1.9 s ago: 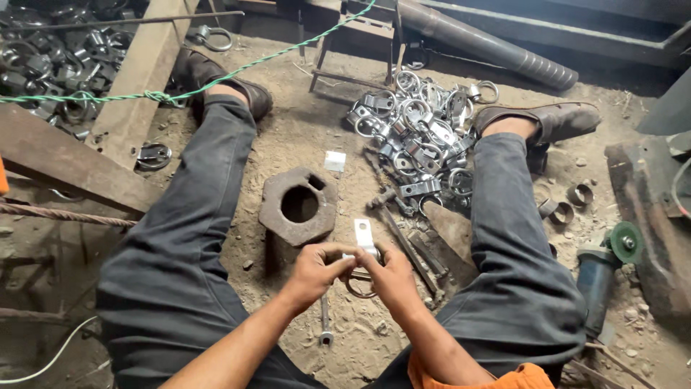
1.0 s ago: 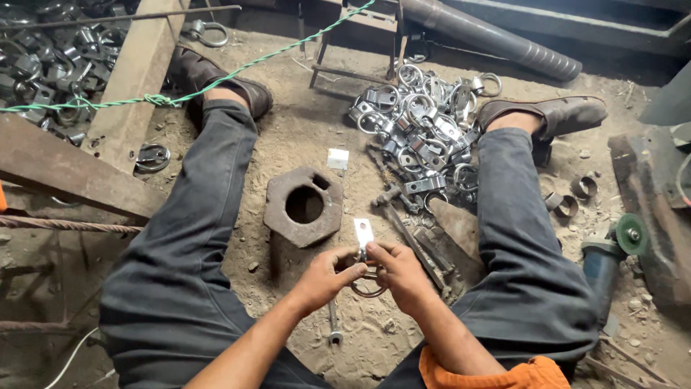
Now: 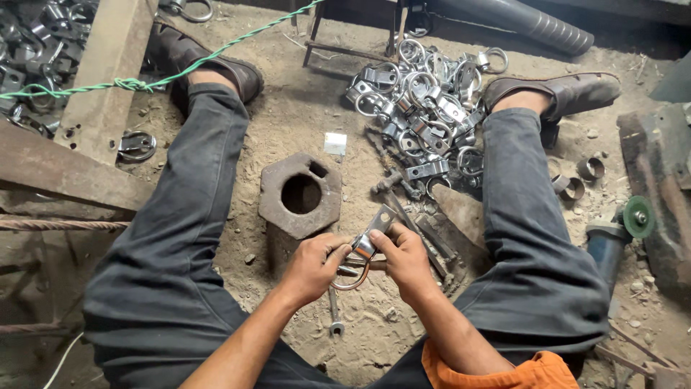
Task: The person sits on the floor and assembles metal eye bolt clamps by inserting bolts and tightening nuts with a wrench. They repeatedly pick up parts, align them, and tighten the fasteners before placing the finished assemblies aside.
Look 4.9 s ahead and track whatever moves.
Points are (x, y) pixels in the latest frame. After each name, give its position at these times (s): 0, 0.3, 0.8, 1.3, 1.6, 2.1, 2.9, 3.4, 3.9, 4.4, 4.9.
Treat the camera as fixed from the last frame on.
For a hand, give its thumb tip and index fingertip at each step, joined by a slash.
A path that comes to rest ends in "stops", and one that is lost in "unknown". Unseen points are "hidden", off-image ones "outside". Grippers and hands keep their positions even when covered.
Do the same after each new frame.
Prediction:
chrome U-shaped shackle ring: (350, 272) (350, 272) (347, 272) (349, 269) (349, 270) (348, 262) (354, 249) (329, 226) (310, 191) stops
chrome bracket plate with rolled eye: (375, 230) (376, 231) (377, 228) (375, 229) (379, 226) (405, 220) (382, 221) stops
metal-handled hammer: (408, 223) (408, 223) (408, 223) (408, 223) (408, 223) (408, 223) (408, 223) (407, 217) (408, 210) (392, 200) (385, 202)
left hand: (347, 248)/(353, 240) (349, 247)/(353, 240) (344, 245)/(351, 238) (347, 243)/(352, 236) (346, 244)/(351, 236) (341, 237)/(345, 231) (343, 241)/(351, 236) (313, 221)/(321, 223) (304, 196)/(300, 194) (305, 194)/(301, 185) (300, 195)/(296, 191)
right hand: (374, 233)/(369, 233) (374, 231)/(369, 233) (376, 228)/(371, 233) (374, 232)/(367, 234) (378, 227)/(373, 229) (405, 221)/(398, 223) (371, 240)/(370, 229) (405, 221)/(417, 210) (406, 220)/(416, 216) (394, 215)/(380, 220) (394, 209)/(383, 226)

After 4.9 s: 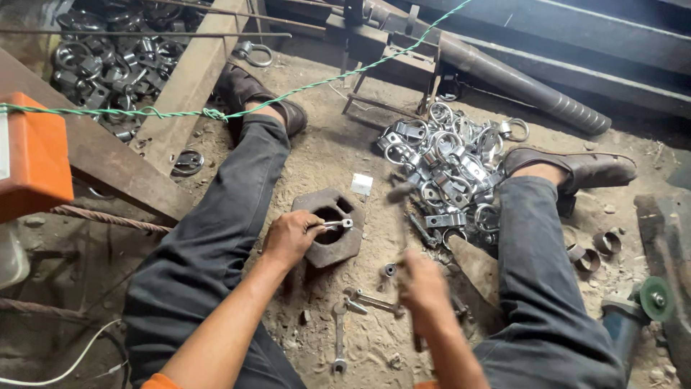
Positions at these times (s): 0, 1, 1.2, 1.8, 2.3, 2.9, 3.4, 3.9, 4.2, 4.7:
metal-handled hammer: (406, 243) (381, 263) (474, 275) (438, 230) (425, 263) (437, 265) (430, 263) (402, 269) (612, 295) (505, 237)
left hand: (323, 228)/(320, 223) (324, 226)/(321, 219) (323, 227)/(320, 222) (320, 222)/(317, 217) (320, 225)/(317, 221) (329, 244)/(327, 242) (336, 229)/(337, 224) (330, 231)/(328, 228) (331, 230)/(327, 224) (327, 230)/(325, 223)
right hand: (410, 253)/(398, 268) (379, 269)/(372, 289) (501, 247)/(470, 270) (451, 251)/(431, 279) (403, 279)/(406, 297) (408, 275)/(409, 294) (402, 278)/(402, 294) (398, 275)/(387, 300) (616, 311)/(537, 305) (491, 244)/(472, 268)

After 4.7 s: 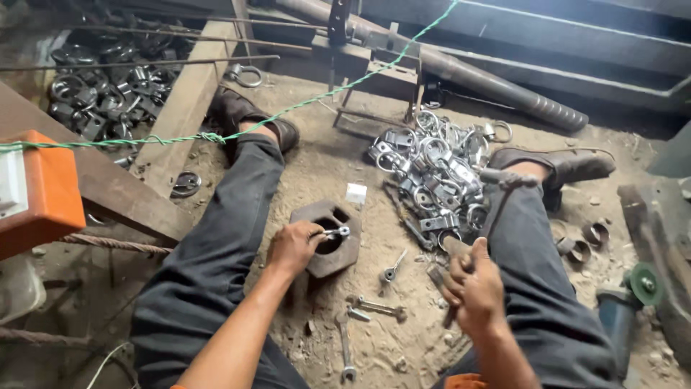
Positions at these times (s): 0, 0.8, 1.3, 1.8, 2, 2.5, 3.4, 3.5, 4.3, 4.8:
chrome U-shaped shackle ring: (333, 232) (371, 257) (376, 265) (350, 264) (345, 255) (363, 271) (368, 376) stops
chrome bracket plate with rolled eye: (393, 269) (393, 269) (393, 269) (393, 269) (393, 269) (409, 276) (380, 257) (375, 249) (340, 243) (345, 252)
metal-handled hammer: (488, 227) (429, 260) (423, 241) (423, 241) (423, 241) (423, 241) (428, 271) (425, 270) (425, 261) (385, 287)
left hand: (324, 236)/(322, 229) (354, 255)/(359, 258) (366, 263)/(371, 262) (363, 258)/(365, 259) (351, 249)/(361, 257) (366, 259)/(378, 265) (365, 261)/(368, 275) (360, 256)/(364, 270) (336, 246)/(332, 248) (336, 257)/(332, 258)
right hand: (483, 238)/(467, 262) (424, 269)/(429, 259) (399, 269)/(398, 259) (429, 255)/(427, 249) (406, 281)/(410, 271) (397, 287)/(411, 275) (427, 274)/(436, 272) (426, 281)/(435, 276) (429, 262)/(429, 271) (394, 275)/(391, 279)

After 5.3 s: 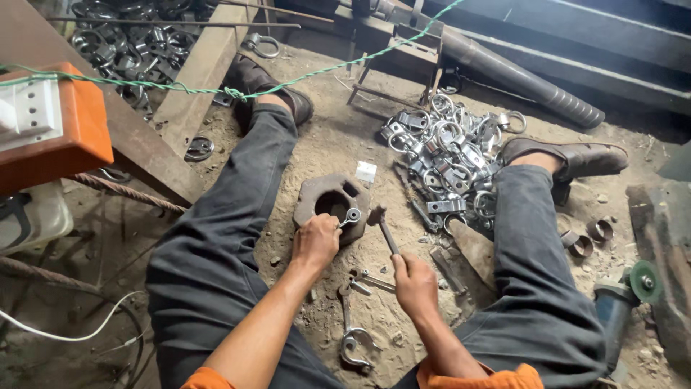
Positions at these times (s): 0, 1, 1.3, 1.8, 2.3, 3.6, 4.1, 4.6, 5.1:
chrome U-shaped shackle ring: (358, 348) (358, 348) (358, 348) (358, 348) (358, 348) (359, 335) (419, 234) (412, 236) (402, 235)
chrome bracket plate with rolled eye: (349, 218) (354, 212) (355, 213) (356, 218) (360, 219) (367, 238) (368, 237) (382, 251) (377, 249)
metal-handled hammer: (391, 245) (422, 235) (421, 233) (428, 221) (437, 234) stops
left hand: (339, 230)/(334, 237) (350, 224)/(350, 224) (351, 224)/(351, 224) (344, 232)/(341, 231) (351, 230)/(348, 224) (370, 240)/(373, 224) (370, 246)/(373, 227) (378, 265)/(388, 246) (389, 247)/(390, 245)
right hand: (397, 252)/(395, 261) (417, 246)/(418, 254) (416, 245)/(416, 250) (421, 240)/(412, 240) (428, 243)/(434, 237) (370, 329)/(371, 322) (430, 247)/(425, 231) (427, 241)/(422, 226) (416, 243)/(412, 229)

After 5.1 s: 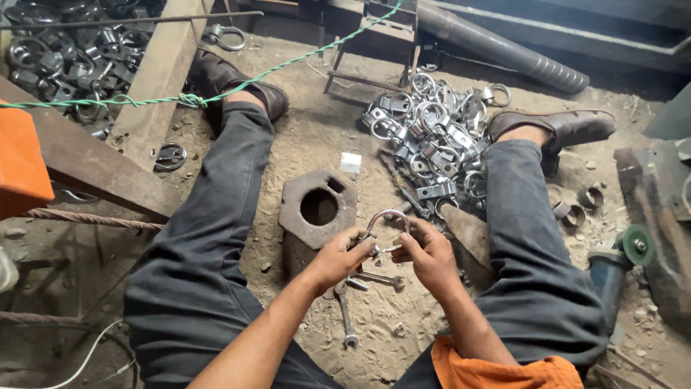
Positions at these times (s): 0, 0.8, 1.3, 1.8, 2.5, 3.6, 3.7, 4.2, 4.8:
chrome U-shaped shackle ring: (388, 229) (354, 210) (355, 208) (357, 207) (359, 205) (359, 200) stops
chrome bracket plate with rolled eye: (362, 247) (343, 247) (348, 251) (352, 249) (354, 246) (356, 240) (358, 239) (360, 239) (365, 239)
short steel bolt: (356, 284) hidden hidden (378, 236) (372, 231) (379, 226) (380, 225) (377, 224) (372, 225)
left hand: (374, 243)/(376, 241) (334, 220)/(347, 225) (337, 222)/(353, 228) (340, 220)/(357, 226) (340, 219)/(355, 220) (346, 218)/(359, 210) (350, 220)/(359, 208) (352, 223)/(358, 211) (355, 225)/(362, 211)
right hand: (402, 236)/(398, 221) (353, 286)/(343, 281) (349, 283)/(350, 277) (390, 233)/(394, 227) (386, 227)/(391, 226) (394, 231)/(399, 231) (394, 230)/(399, 230) (396, 225)/(400, 223) (381, 225)/(383, 224)

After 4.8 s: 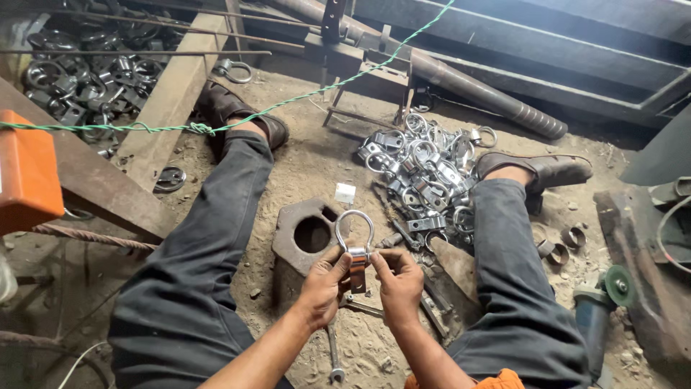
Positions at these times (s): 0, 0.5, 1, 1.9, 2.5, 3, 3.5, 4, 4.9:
chrome U-shaped shackle ring: (354, 230) (354, 228) (341, 245) (321, 236) (327, 241) (330, 241) (332, 243) (340, 247) (343, 250)
chrome bracket plate with rolled eye: (357, 269) (357, 264) (364, 270) (328, 278) (327, 285) (331, 284) (332, 285) (336, 287) (339, 288)
short steel bolt: (364, 255) (358, 252) (359, 255) (330, 262) (334, 269) (338, 269) (339, 271) (341, 276) (345, 278)
small steel nut: (368, 293) hidden hidden hidden (362, 271) (348, 270) (350, 272) (352, 277) (357, 278)
left hand: (348, 255)/(355, 241) (352, 257)/(356, 240) (346, 251)/(349, 257) (308, 226)/(322, 252) (315, 231)/(328, 258) (317, 234)/(328, 263) (321, 233)/(334, 262) (327, 239)/(338, 266) (335, 241)/(343, 267)
right hand: (373, 256)/(375, 254) (348, 280)/(369, 253) (359, 278)/(362, 258) (363, 286)/(362, 278) (355, 276)/(357, 270) (352, 275)/(349, 265) (377, 259)/(359, 277) (353, 270)/(353, 283) (357, 274)/(358, 295)

